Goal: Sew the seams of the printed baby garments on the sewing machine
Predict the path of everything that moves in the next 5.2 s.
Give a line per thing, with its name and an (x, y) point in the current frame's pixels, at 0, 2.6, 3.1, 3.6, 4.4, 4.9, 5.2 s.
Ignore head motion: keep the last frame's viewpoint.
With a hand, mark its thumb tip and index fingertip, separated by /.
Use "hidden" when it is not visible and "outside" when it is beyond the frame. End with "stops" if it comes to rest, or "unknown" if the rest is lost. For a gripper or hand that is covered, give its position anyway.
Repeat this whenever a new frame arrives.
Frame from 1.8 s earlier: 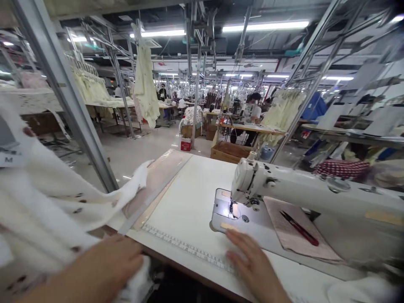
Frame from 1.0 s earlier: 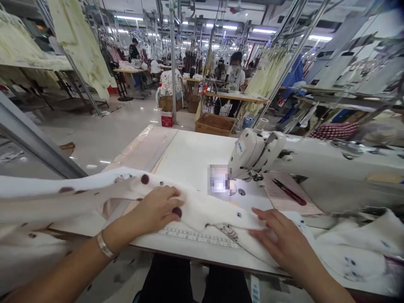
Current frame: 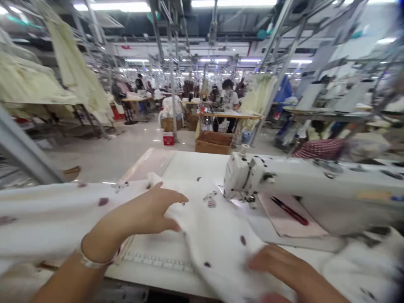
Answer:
white printed baby garment: (183, 223) (198, 233) (185, 231) (172, 230) (184, 237) (167, 222) (169, 206)
left hand: (182, 216)/(192, 201) (270, 230)/(278, 222) unknown
right hand: (250, 287)/(242, 261) (336, 287)/(332, 283) unknown

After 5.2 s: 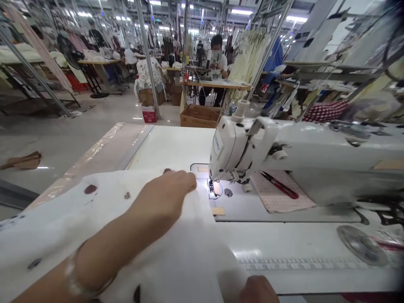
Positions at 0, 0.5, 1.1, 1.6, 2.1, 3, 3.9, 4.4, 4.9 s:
white printed baby garment: (126, 202) (151, 195) (153, 194) (144, 196) (143, 207) (142, 201) (140, 185) (141, 163) (147, 244)
left hand: (183, 187)/(186, 195) (198, 183)/(196, 188) (195, 181)/(196, 186) (195, 180)/(196, 186) (209, 215)/(209, 198) (212, 207)/(214, 194) (204, 197)/(202, 191) (198, 161)/(199, 157) (194, 188)/(190, 184)

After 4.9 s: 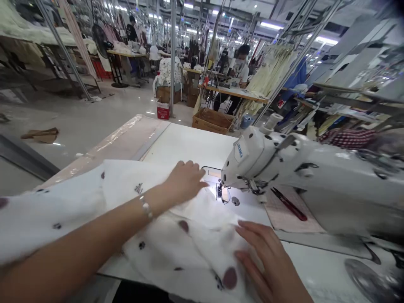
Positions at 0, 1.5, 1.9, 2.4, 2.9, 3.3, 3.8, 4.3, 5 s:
white printed baby garment: (155, 236) (175, 264) (158, 284) (160, 271) (109, 286) (131, 211) (150, 206) (156, 200) (167, 203)
left hand: (205, 191)/(200, 186) (174, 216)/(169, 184) (171, 227)/(179, 219) (184, 183)/(178, 186) (179, 196)/(182, 201) (207, 202)/(205, 207) (223, 225)/(220, 203) (226, 218)/(224, 202) (236, 267)/(234, 244)
right hand: (241, 254)/(234, 240) (278, 279)/(281, 279) (265, 282)/(258, 265) (276, 277)/(267, 287) outside (229, 284)/(227, 296) (251, 285)/(243, 291) unknown

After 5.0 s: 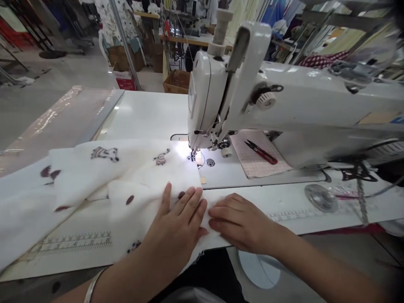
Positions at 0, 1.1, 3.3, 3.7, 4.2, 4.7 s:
white printed baby garment: (123, 185) (99, 150) (11, 248) (11, 276) (77, 194) (88, 205)
left hand: (208, 223)/(207, 203) (185, 150)/(183, 145) (169, 271)/outside outside (169, 157)/(175, 164) (179, 183)/(182, 183)
right hand: (218, 223)/(213, 226) (197, 170)/(193, 170) outside/(191, 227) (206, 300)/(216, 247) (199, 264)/(184, 242) (208, 251)/(196, 242)

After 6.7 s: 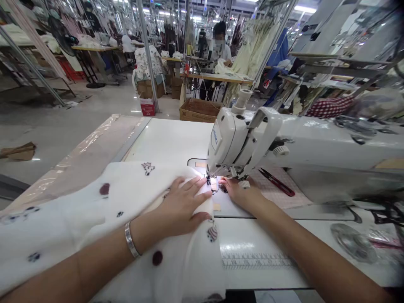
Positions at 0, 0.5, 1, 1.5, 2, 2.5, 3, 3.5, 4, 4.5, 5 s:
white printed baby garment: (129, 202) (140, 198) (146, 190) (147, 180) (145, 182) (141, 188) (141, 187) (143, 187) (142, 178) (150, 179) (150, 180)
left hand: (209, 213)/(211, 194) (211, 211)/(209, 213) (212, 198)/(208, 200) (202, 177)/(201, 171) (195, 212)/(197, 199) (192, 214)/(188, 219) (176, 215)/(181, 216) (190, 224)/(187, 228) (201, 172)/(202, 162) (190, 212)/(199, 199) (195, 206)/(199, 197)

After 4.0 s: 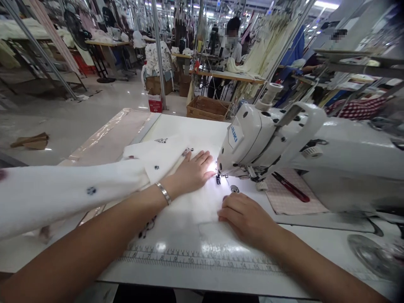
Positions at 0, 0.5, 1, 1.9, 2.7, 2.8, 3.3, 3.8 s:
white printed baby garment: (151, 173) (161, 174) (160, 175) (161, 173) (162, 169) (164, 168) (165, 168) (163, 165)
left hand: (211, 170)/(211, 160) (200, 209)/(209, 197) (205, 204)/(209, 195) (211, 196)/(212, 187) (216, 191)/(216, 182) (215, 185)/(213, 180) (215, 186)/(213, 180) (214, 181)/(211, 183)
right hand: (222, 211)/(220, 217) (220, 207)/(214, 202) (216, 203)/(212, 205) (218, 207)/(217, 209) (223, 202)/(222, 206) stops

